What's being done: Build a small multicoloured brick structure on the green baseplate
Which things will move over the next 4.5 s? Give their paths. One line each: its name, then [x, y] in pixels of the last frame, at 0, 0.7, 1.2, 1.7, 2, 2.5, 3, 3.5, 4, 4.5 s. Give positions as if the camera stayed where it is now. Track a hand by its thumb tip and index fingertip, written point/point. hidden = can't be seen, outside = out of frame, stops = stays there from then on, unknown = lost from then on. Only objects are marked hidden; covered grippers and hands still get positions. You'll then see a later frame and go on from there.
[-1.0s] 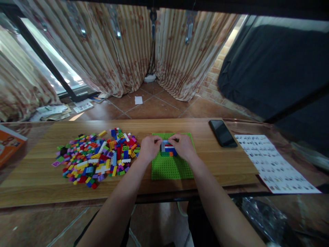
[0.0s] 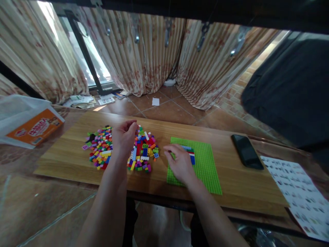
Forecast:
yellow brick: [155, 150] [155, 150] [155, 150] [149, 151] [145, 151] [147, 149] [173, 145] [187, 146] [184, 149] [184, 149]
left hand: [138, 124]/[139, 121] [126, 124]/[127, 121] [126, 124]/[128, 121] [129, 125]/[130, 121] [131, 125]/[131, 122] [140, 127]/[141, 125] [172, 145]/[175, 145] [176, 146]/[178, 144] [176, 146]/[179, 144] [179, 146]/[181, 145]
right hand: [166, 151]/[162, 151] [149, 157]/[139, 150] [149, 155]/[144, 153] [145, 156]/[142, 152] [145, 155]/[144, 152] [149, 151]/[147, 150] [176, 147]/[174, 144] [189, 149]/[187, 146] [185, 151]/[183, 147] [191, 146]/[189, 143]

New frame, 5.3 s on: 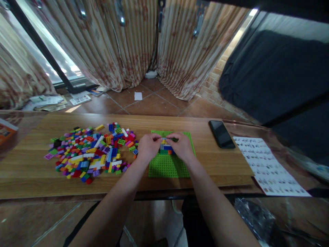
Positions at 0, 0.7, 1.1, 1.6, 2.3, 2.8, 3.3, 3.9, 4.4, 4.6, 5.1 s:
small light blue brick: hidden hidden [135, 153] [135, 153] [136, 146] [157, 135] [151, 143] [140, 150] [136, 150] stops
lime green brick: [121, 141] [121, 141] [121, 141] [121, 141] [121, 141] [121, 141] [121, 141] [121, 141] [138, 132] [151, 136] [170, 141]
left hand: [161, 139]/[163, 140] [158, 136]/[160, 136] [128, 124]/[132, 125] [99, 122]/[101, 121] [108, 124]/[110, 123] [117, 125]/[118, 124] [116, 128]/[117, 126] [118, 144]/[124, 139] [140, 136]/[141, 132] [152, 137]/[153, 136] [159, 139]/[159, 136]
right hand: [167, 140]/[165, 139] [172, 133]/[169, 134] [169, 131]/[165, 131] [136, 151]/[135, 150] [136, 149]/[134, 146] [156, 137]/[158, 133] [150, 145]/[150, 142] [140, 152]/[136, 149] [147, 144]/[146, 137] [153, 144]/[153, 133] [173, 142]/[171, 138]

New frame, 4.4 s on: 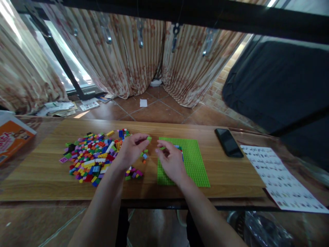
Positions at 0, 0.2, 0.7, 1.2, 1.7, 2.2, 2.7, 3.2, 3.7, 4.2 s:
lime green brick: [149, 139] [161, 143] [179, 148] stops
left hand: [151, 142]/[151, 139] [163, 144]/[163, 143] [168, 146]/[168, 143] [167, 150]/[167, 146] [168, 152]/[169, 147] [168, 152]/[169, 147] [168, 153]/[169, 148] [169, 152]/[169, 147] [169, 152]/[169, 148] [166, 151]/[167, 146]
right hand: [157, 150]/[155, 143] [163, 150]/[163, 140] [182, 150]/[180, 145] [183, 150]/[182, 146] [182, 150]/[180, 146] [182, 150]/[179, 147] [181, 150]/[179, 147] [187, 145]/[183, 145] [179, 147]/[178, 147] [181, 147]/[180, 146]

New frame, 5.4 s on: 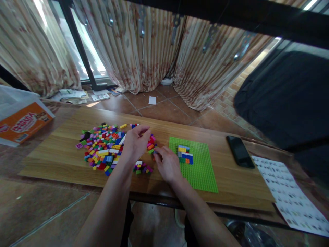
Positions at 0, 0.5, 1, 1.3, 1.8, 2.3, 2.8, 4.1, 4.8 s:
small light blue brick: [154, 154] [172, 148] [182, 152] [192, 150] [187, 150] [187, 150] [187, 149] [186, 150] [185, 148]
left hand: [151, 131]/[151, 128] [173, 146]/[175, 148] [183, 150]/[186, 151] [178, 148]/[180, 146] [178, 149]/[179, 148] [178, 150]/[179, 149] [179, 151]/[179, 150] stops
right hand: [156, 154]/[152, 151] [175, 149]/[172, 147] [182, 155]/[179, 151] [193, 151]/[191, 149] [189, 151]/[186, 148] [189, 151]/[186, 149] [190, 151]/[186, 149] [188, 146]/[184, 147] [193, 147]/[189, 145]

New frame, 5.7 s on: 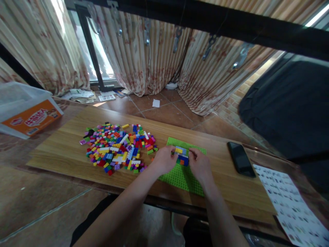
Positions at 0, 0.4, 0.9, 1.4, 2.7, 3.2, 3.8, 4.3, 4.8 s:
dark blue brick: hidden hidden hidden hidden [151, 144] [169, 152] [190, 151] [178, 153] [177, 154]
left hand: [176, 155]/[177, 152] [176, 156]/[177, 152] [171, 150]/[172, 147] [135, 124]/[135, 122] [148, 141]/[151, 141] [167, 149]/[169, 153] [170, 150]/[172, 152] [171, 152]/[174, 153] [172, 153]/[174, 155]
right hand: [190, 152]/[187, 150] [189, 152]/[185, 149] [189, 150]/[187, 147] [153, 155]/[149, 153] [154, 144]/[152, 144] [165, 154]/[164, 148] [189, 152]/[188, 149] [180, 156]/[178, 152] [182, 155]/[181, 153]

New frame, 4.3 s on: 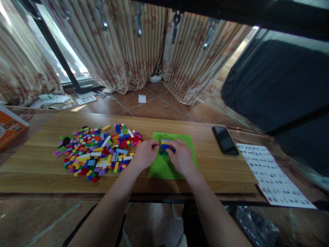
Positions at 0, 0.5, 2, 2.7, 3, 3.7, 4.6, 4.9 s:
left hand: [158, 147]/[161, 148] [159, 147]/[162, 149] [161, 145]/[162, 147] [161, 145]/[161, 147] [156, 142]/[160, 147] [160, 149]/[163, 151] [119, 129]/[122, 128] [120, 128]/[123, 130]
right hand: [168, 149]/[165, 146] [170, 147]/[168, 146] [168, 147]/[167, 149] [169, 150]/[166, 149] [181, 141]/[176, 139] [177, 139]/[174, 137] [139, 150]/[139, 144] [138, 148]/[138, 143]

